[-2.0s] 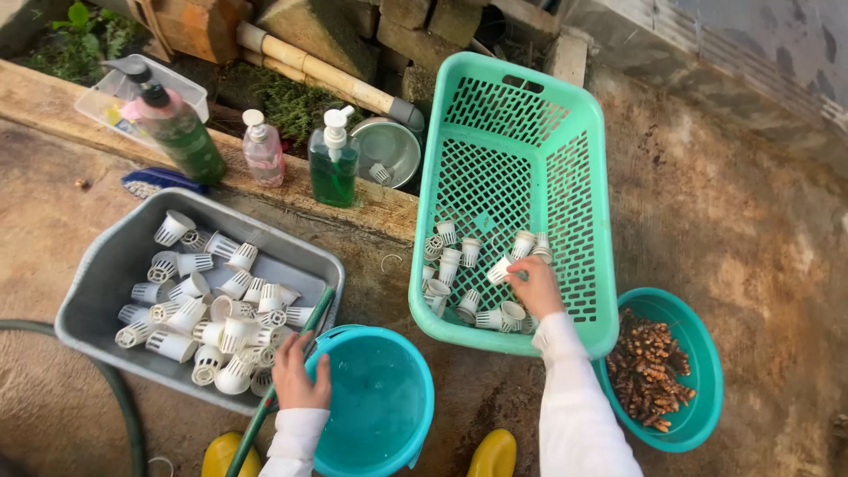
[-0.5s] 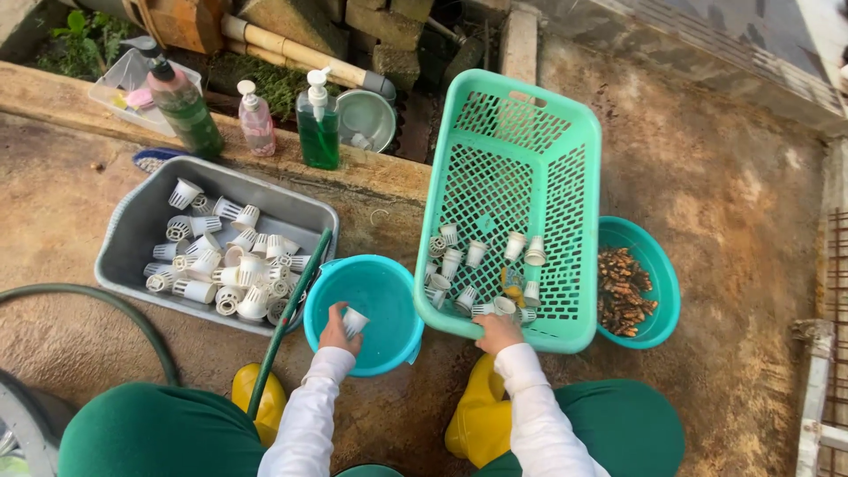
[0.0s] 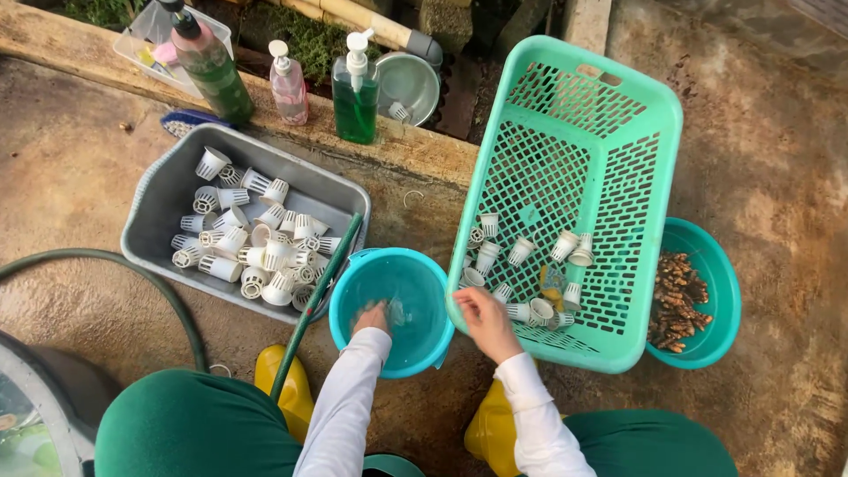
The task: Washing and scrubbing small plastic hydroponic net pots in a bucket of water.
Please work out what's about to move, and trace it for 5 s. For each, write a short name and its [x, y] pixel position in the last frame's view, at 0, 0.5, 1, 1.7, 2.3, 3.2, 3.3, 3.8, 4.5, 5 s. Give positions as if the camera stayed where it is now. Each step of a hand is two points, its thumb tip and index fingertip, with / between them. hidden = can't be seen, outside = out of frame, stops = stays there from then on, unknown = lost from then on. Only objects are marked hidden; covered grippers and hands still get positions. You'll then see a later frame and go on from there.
white plastic net pot: [394, 313] [416, 302] [386, 313] [382, 301] [402, 295] [410, 288] [406, 290] [411, 287] [403, 303] [402, 296]
yellow and green scouring sponge: [551, 282] [551, 282] [547, 280] [409, 303] [403, 328] [396, 336] [395, 334] [392, 334] [382, 336] [388, 330]
left hand: [389, 330]/[386, 297] [409, 311]/[414, 285] [387, 331]/[379, 303] [387, 304]/[369, 285] [399, 291]/[399, 284] [408, 290]/[411, 286] [404, 289]/[408, 286] [405, 287]/[409, 293] [395, 284]/[402, 298] [405, 285]/[405, 302]
right hand: [466, 306]/[458, 294] [418, 301]/[424, 281] [548, 284]/[544, 283] [418, 308]/[419, 292] [414, 326]/[413, 306] [409, 312]/[406, 301] [398, 325]/[399, 304] [402, 323]/[399, 305] [409, 345]/[390, 327] [403, 333]/[396, 318]

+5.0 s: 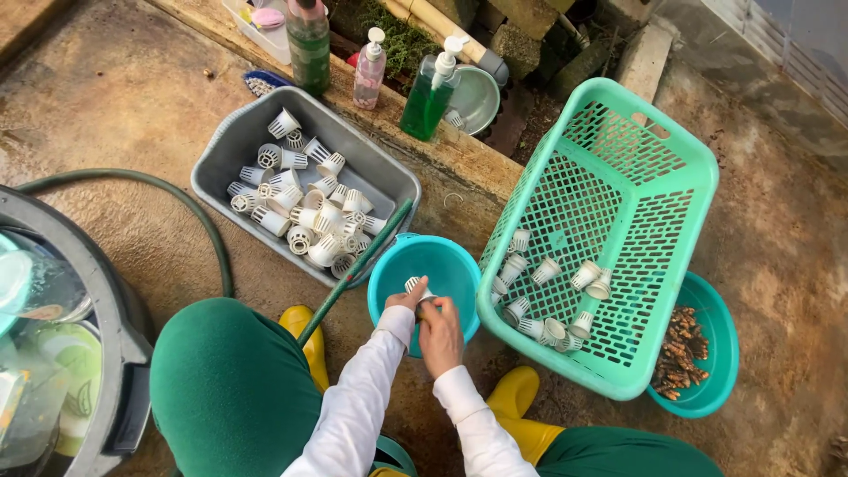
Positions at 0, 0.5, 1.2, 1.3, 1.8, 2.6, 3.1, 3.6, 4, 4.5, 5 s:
white plastic net pot: [419, 290] [426, 278] [423, 280] [426, 280] [417, 288] [418, 294] [428, 292] [426, 285] [404, 266] [389, 236] [373, 204]
yellow and green scouring sponge: [429, 307] [436, 302] hidden hidden hidden [431, 305] [431, 304] [432, 300] [471, 302] [535, 321] [517, 315]
white plastic net pot: [517, 309] [517, 309] [517, 309] [517, 309] [517, 309] [517, 309] [517, 309] [517, 309] [517, 309] [517, 309] [517, 290]
left hand: [425, 280]/[420, 297] [425, 272]/[431, 280] [427, 277]/[421, 283] [430, 279]/[423, 289] [422, 282]/[419, 294] [411, 269]/[419, 285] [428, 280]/[431, 295] [427, 277]/[427, 286] [378, 250]/[404, 259] [340, 245]/[345, 242] [392, 261]/[395, 254]
right hand: [426, 319]/[422, 304] [432, 303]/[457, 297] [424, 295]/[425, 287] [431, 291]/[430, 286] [422, 313]/[418, 295] [435, 315]/[440, 310] [427, 315]/[432, 304] [427, 307]/[422, 299] [480, 317]/[480, 306] [534, 304]/[544, 305] [523, 296]/[528, 296]

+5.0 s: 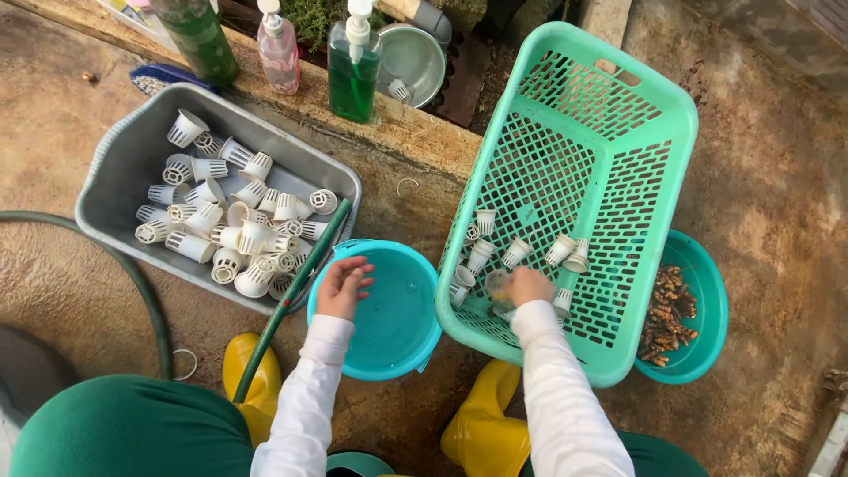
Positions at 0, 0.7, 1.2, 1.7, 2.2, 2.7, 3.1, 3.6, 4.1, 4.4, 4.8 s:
yellow and green scouring sponge: [502, 303] [406, 367] [402, 364] [416, 358] [409, 327] [405, 333] [402, 337] [430, 317] [412, 329] [400, 336] [400, 329]
white plastic net pot: [498, 282] [369, 308] [360, 306] [380, 294] [386, 306] [392, 299] [402, 299] [400, 304] [389, 305] [392, 291] [396, 292]
white plastic net pot: hidden [382, 357] [380, 347] [393, 339] [387, 326] stops
left hand: [355, 271]/[358, 262] [352, 281]/[372, 290] [377, 302]/[352, 287] [369, 275]/[381, 276] [389, 286]/[387, 296] [400, 283]/[401, 291] [405, 283]/[410, 289] [399, 278]/[404, 288] [402, 278]/[400, 291] [399, 269]/[407, 277] [403, 274]/[410, 284]
right hand: [507, 283]/[513, 281] [415, 331]/[419, 342] [408, 326]/[417, 328] [417, 320]/[426, 325] [415, 336]/[421, 333] [406, 346]/[393, 324] [406, 323]/[404, 316] [445, 317]/[447, 304] [405, 331]/[406, 311] [394, 334]/[388, 313] [397, 327]/[393, 321]

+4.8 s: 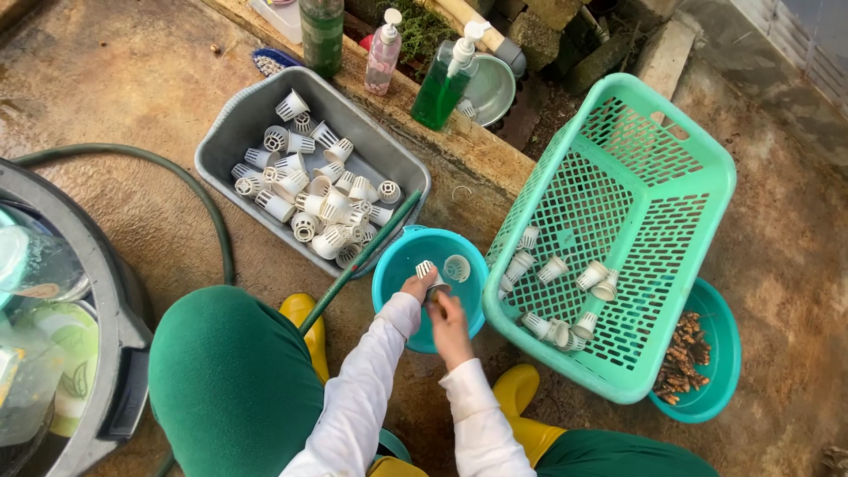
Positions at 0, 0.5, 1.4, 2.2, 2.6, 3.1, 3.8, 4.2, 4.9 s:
yellow and green scouring sponge: [433, 304] [434, 296] hidden hidden hidden hidden [442, 270] [441, 278] [430, 277]
white plastic net pot: [429, 276] [422, 277] [421, 279] [426, 280] [432, 277] [424, 274] [425, 265] [419, 263] [406, 280]
left hand: [432, 266]/[435, 278] [427, 270]/[429, 285] [424, 276]/[417, 287] [430, 277]/[427, 289] [429, 272]/[433, 277] [432, 274]/[431, 273] [433, 270]/[420, 256] [430, 266]/[418, 258] [418, 268]/[406, 276]
right hand: [429, 303]/[425, 298] [434, 318]/[423, 300] [422, 298]/[416, 290] [434, 311]/[425, 294] [435, 295]/[434, 281] [426, 297]/[427, 287] [440, 288]/[440, 267] [434, 312]/[436, 279] [428, 306]/[428, 277]

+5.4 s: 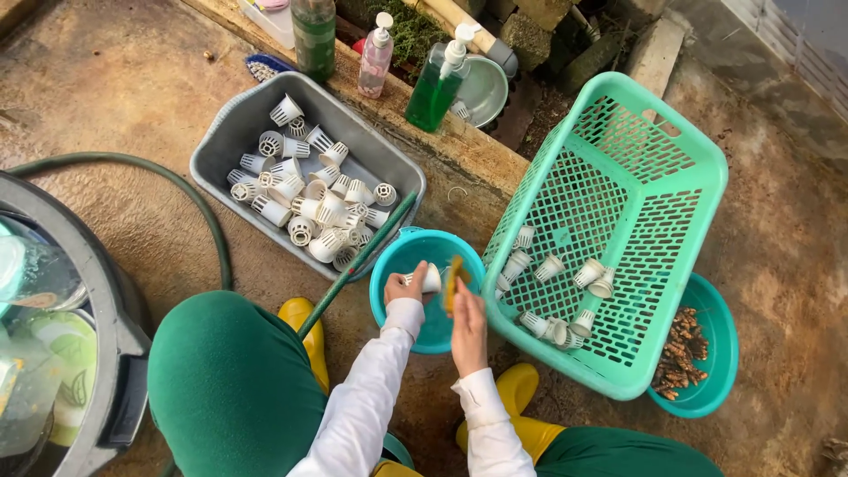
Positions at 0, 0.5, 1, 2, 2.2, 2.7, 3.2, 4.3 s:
yellow and green scouring sponge: [453, 284] [456, 295] [462, 291] [460, 294] [462, 293] [459, 289] [475, 283] [455, 317]
white plastic net pot: [424, 278] [441, 276] [449, 279] [448, 275] [449, 285] [445, 278] [427, 277] [442, 285]
left hand: [424, 264]/[414, 279] [448, 277]/[434, 269] [450, 293]/[452, 273] [447, 289]/[442, 268] [443, 301]/[453, 278] [442, 295]/[444, 273] [431, 288]/[422, 272] [440, 301]/[449, 272]
right hand: [463, 295]/[461, 280] [451, 291]/[456, 285] [464, 278]/[458, 279] [460, 279]/[459, 283] [460, 278]/[461, 283] [458, 272]/[458, 278] [481, 275]/[486, 279] [454, 300]/[456, 292]

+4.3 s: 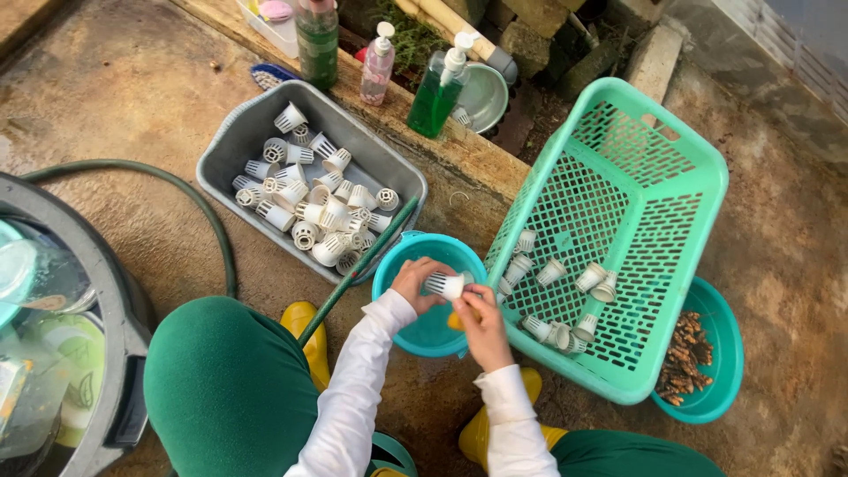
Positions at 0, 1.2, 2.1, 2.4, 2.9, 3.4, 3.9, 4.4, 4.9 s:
yellow and green scouring sponge: [458, 317] [457, 313] [474, 319] [432, 334] [454, 327] [456, 281] [477, 299] [479, 304] [432, 316]
white plastic net pot: [445, 285] [422, 267] [352, 218] stops
white plastic net pot: [451, 291] [451, 291] [451, 291] [448, 303] [442, 287] [442, 286] [436, 279] [412, 255] [410, 253]
left hand: [444, 301]/[453, 272] [408, 256]/[423, 257] [375, 228]/[332, 220] [405, 255]/[398, 238] [439, 293]/[431, 288] [445, 302]/[439, 280] [424, 265]/[434, 262] [396, 249]/[405, 244] [395, 247]/[407, 242]
right hand: [458, 300]/[460, 292] [468, 322]/[456, 309] [482, 316]/[483, 308] [436, 309]/[466, 295] [443, 317]/[460, 294] [460, 282]/[466, 276] [488, 294]/[490, 287] [492, 301]/[494, 292] [451, 297]/[446, 285]

